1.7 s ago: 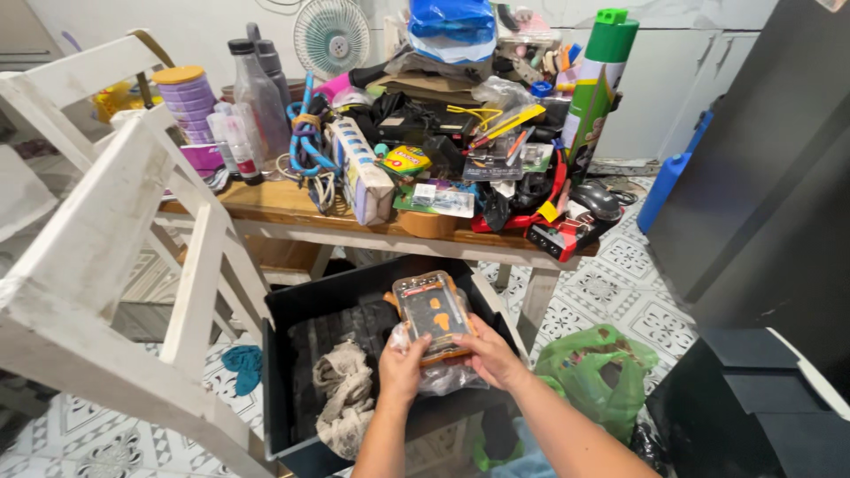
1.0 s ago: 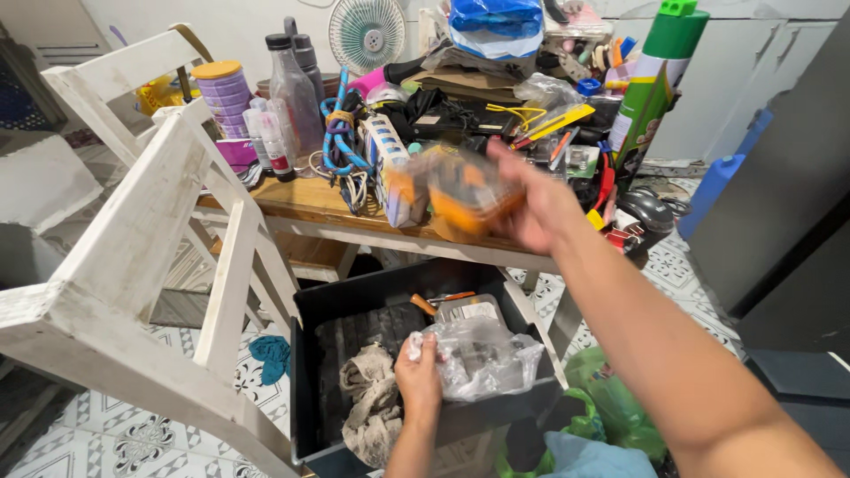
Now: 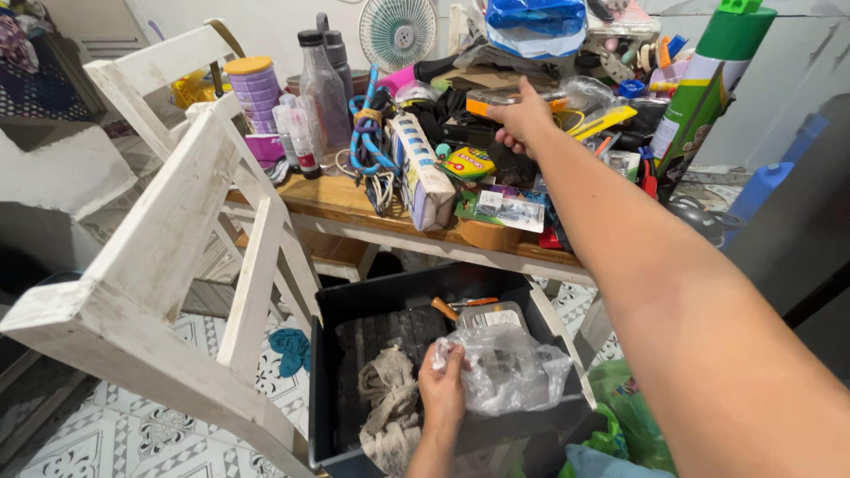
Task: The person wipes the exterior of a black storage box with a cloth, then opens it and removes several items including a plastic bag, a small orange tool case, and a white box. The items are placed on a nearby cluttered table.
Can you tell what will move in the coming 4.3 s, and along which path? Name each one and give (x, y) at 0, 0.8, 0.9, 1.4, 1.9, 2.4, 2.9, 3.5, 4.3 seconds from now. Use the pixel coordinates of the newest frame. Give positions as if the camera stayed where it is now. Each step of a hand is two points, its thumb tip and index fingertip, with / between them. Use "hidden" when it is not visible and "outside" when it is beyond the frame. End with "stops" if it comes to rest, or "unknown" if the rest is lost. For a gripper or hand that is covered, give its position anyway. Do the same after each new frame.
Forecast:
large clear plastic bag: (505, 372) (487, 373) (488, 386) (471, 398) (401, 358) (406, 336) (408, 331) (404, 325) (411, 346)
translucent box with white label: (490, 319) (490, 319) (490, 319) (490, 319) (490, 319) (498, 357) (495, 356) (481, 332) (480, 331)
left hand: (458, 347)/(460, 351) (459, 373)/(455, 356) (448, 395)/(449, 378) (419, 407)/(428, 362) (339, 340)/(333, 325) (386, 360)/(350, 337) (383, 356)/(347, 335) (379, 357)/(347, 336) (392, 348)/(380, 325)
right hand: (489, 115)/(524, 78) (510, 410)/(524, 332) (506, 419)/(528, 342) (532, 403)/(515, 361) (534, 363)/(526, 343) (497, 364)/(543, 347) (497, 362)/(503, 367) (493, 372)/(511, 334) (508, 323)/(478, 331)

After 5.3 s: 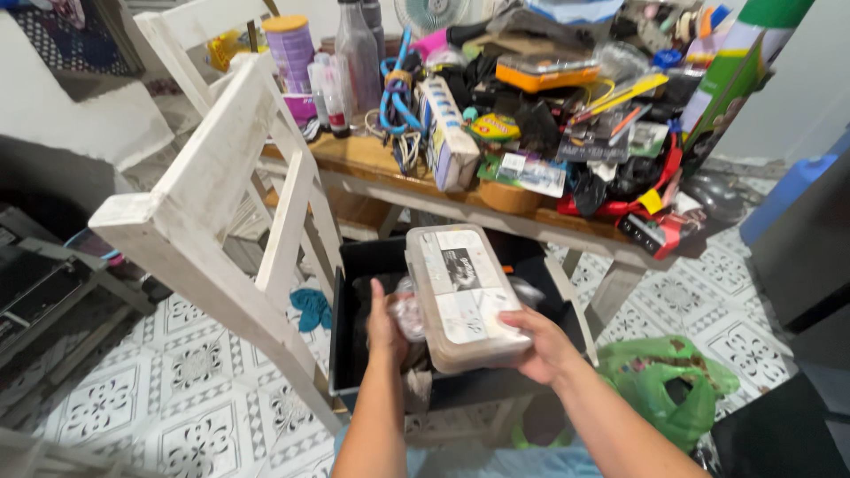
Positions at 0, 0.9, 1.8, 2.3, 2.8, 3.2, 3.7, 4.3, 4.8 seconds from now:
large clear plastic bag: (409, 311) (461, 304) (456, 310) (458, 308) (449, 307) (446, 293) (398, 279) (386, 275) (391, 277)
translucent box with white label: (464, 292) (434, 62) (438, 78) stops
black-wrapped tool with wooden handle: (476, 280) (476, 280) (476, 280) (476, 280) (476, 280) (476, 280) (485, 310) (487, 292) (499, 274)
left hand: (373, 284)/(408, 292) (403, 301)/(410, 305) (405, 302)/(407, 303) (404, 299)/(406, 299) (408, 304)/(398, 294) (407, 288)/(400, 268) (373, 315)/(350, 290) (366, 316)/(336, 301) (373, 315)/(345, 295)
right hand: (506, 315)/(489, 297) (439, 61)/(443, 71) (440, 80)/(470, 62) (425, 76)/(447, 69) (431, 174)/(441, 171) (511, 304)/(503, 295) (500, 336)/(510, 320) (505, 312)/(516, 307) (535, 287)/(527, 262)

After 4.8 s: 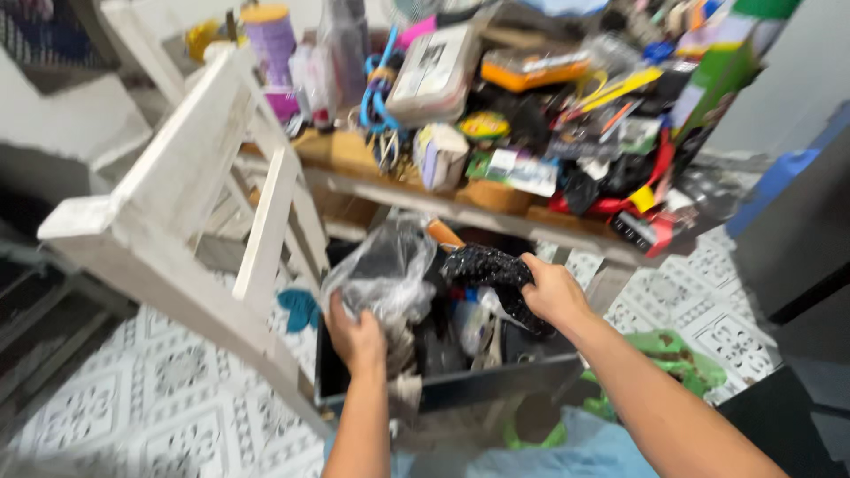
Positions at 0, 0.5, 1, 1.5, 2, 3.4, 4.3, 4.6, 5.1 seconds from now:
large clear plastic bag: (381, 274) (395, 266) (396, 268) (392, 277) (377, 271) (408, 267) (404, 270) stops
black-wrapped tool with wooden handle: (491, 271) (532, 20) (524, 25) (554, 38) (554, 38) (554, 38) (554, 38) (554, 38) hidden
orange and black carded package: (477, 268) (477, 268) (477, 268) (477, 268) (476, 280) (538, 98) (468, 80) (465, 84) (489, 123)
left hand: (363, 312)/(334, 292) (376, 302)/(354, 279) (375, 304)/(354, 281) (371, 310)/(345, 291) (360, 305)/(327, 297) (379, 306)/(368, 285) (374, 308)/(362, 285) (374, 308)/(359, 288) (377, 315)/(356, 295)
right hand: (528, 284)/(519, 259) (585, 24)/(573, 1) (551, 25)/(551, 29) (525, 68)/(532, 42) (502, 307)/(488, 299) (579, 102)/(553, 83) (456, 125)/(468, 80) (461, 111)/(482, 58) (502, 321)/(493, 305)

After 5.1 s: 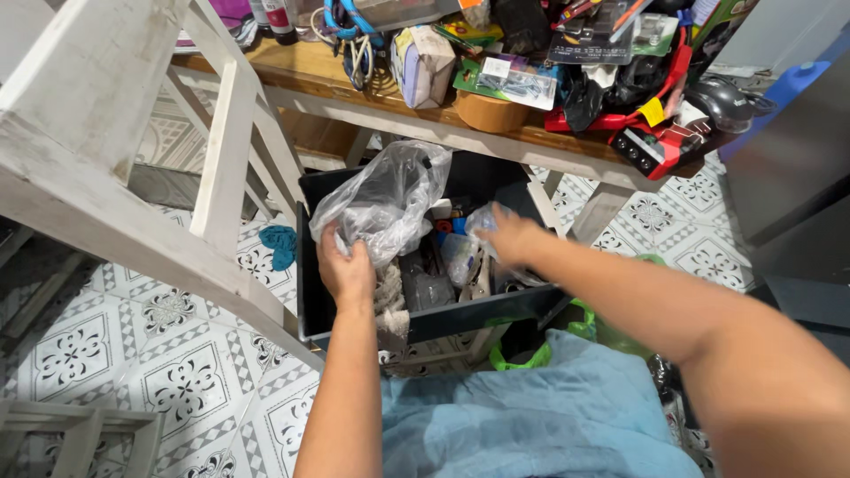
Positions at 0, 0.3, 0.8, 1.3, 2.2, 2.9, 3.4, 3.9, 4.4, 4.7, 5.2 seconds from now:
large clear plastic bag: (382, 199) (385, 200) (394, 202) (382, 212) (382, 212) (382, 212) (382, 212) (382, 212) (392, 212) (398, 202) (423, 224)
small plastic bag of blue and white fittings: (489, 232) (503, 219) (503, 240) (492, 270) (511, 283) (492, 265) (510, 282) (497, 301) (481, 327) stops
left hand: (359, 243)/(334, 223) (358, 243)/(334, 220) (361, 233)/(345, 214) (447, 221)/(453, 208) (442, 268)/(459, 241) (433, 244)/(438, 230) (430, 259)/(443, 246) (431, 278)/(441, 233) (438, 254)/(447, 249) (411, 225)/(412, 241) (393, 238)/(410, 253)
right hand: (490, 243)/(480, 228) (515, 195)/(508, 187) (516, 162)/(500, 157) (491, 178)/(488, 174) (543, 215)/(522, 220) (528, 229)/(516, 222) (547, 226)/(534, 219) (506, 246)/(500, 224) (421, 234)/(414, 212) (427, 255)/(428, 248) (444, 250)/(462, 188)

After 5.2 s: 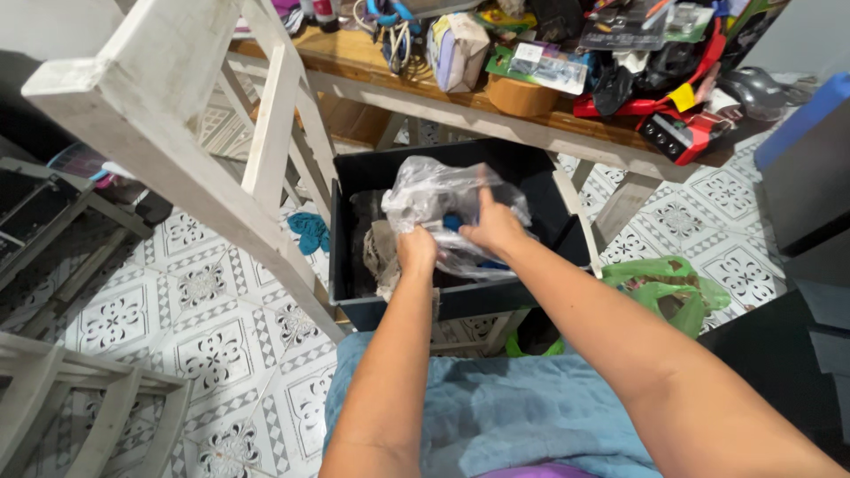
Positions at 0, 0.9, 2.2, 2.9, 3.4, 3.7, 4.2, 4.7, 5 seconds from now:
large clear plastic bag: (445, 206) (446, 211) (436, 191) (457, 204) (446, 213) (493, 213) (497, 220) (493, 222) (489, 222)
left hand: (415, 220)/(431, 237) (415, 221)/(429, 236) (418, 217)/(435, 227) (435, 211)/(442, 216) (440, 223)/(442, 230) (458, 226)/(460, 223) (460, 224)/(453, 216) (461, 230)/(457, 218) (446, 227)/(457, 213)
right hand: (464, 233)/(483, 176) (461, 215)/(460, 205) (450, 231)/(452, 194) (472, 210)/(464, 193) (465, 235)/(462, 213) (521, 188)/(515, 184) (538, 187)/(513, 195) (469, 219)/(466, 209) (479, 207)/(474, 200)

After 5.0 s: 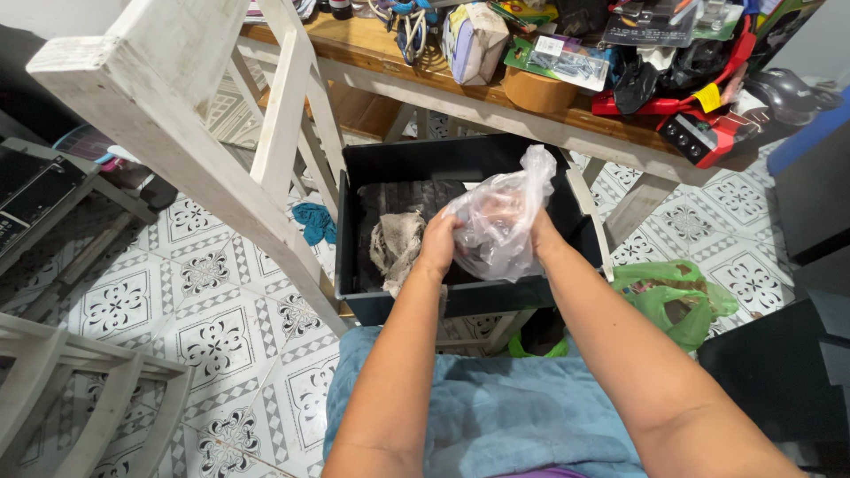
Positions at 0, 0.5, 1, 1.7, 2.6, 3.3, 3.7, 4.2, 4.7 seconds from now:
large clear plastic bag: (502, 216) (500, 228) (477, 219) (499, 196) (533, 193) (511, 220) (502, 221) (488, 214) (457, 188)
small white and blue tape roll: hidden hidden (524, 195) (475, 230) (474, 238) hidden hidden hidden hidden
left hand: (457, 219)/(469, 206) (443, 211)/(460, 213) (424, 211)/(439, 217) (462, 215)/(466, 215) (461, 224)/(468, 194) (455, 234)/(468, 232) (495, 242)/(487, 209) (476, 230)/(479, 220) (454, 215)/(462, 214)
right hand: (492, 201)/(486, 193) (466, 220)/(460, 214) (534, 198)/(529, 193) (485, 240)/(486, 230) (480, 235)/(479, 235) (512, 245)/(528, 191) (507, 220)/(506, 206) (500, 222)/(493, 190) (476, 233)/(463, 192)

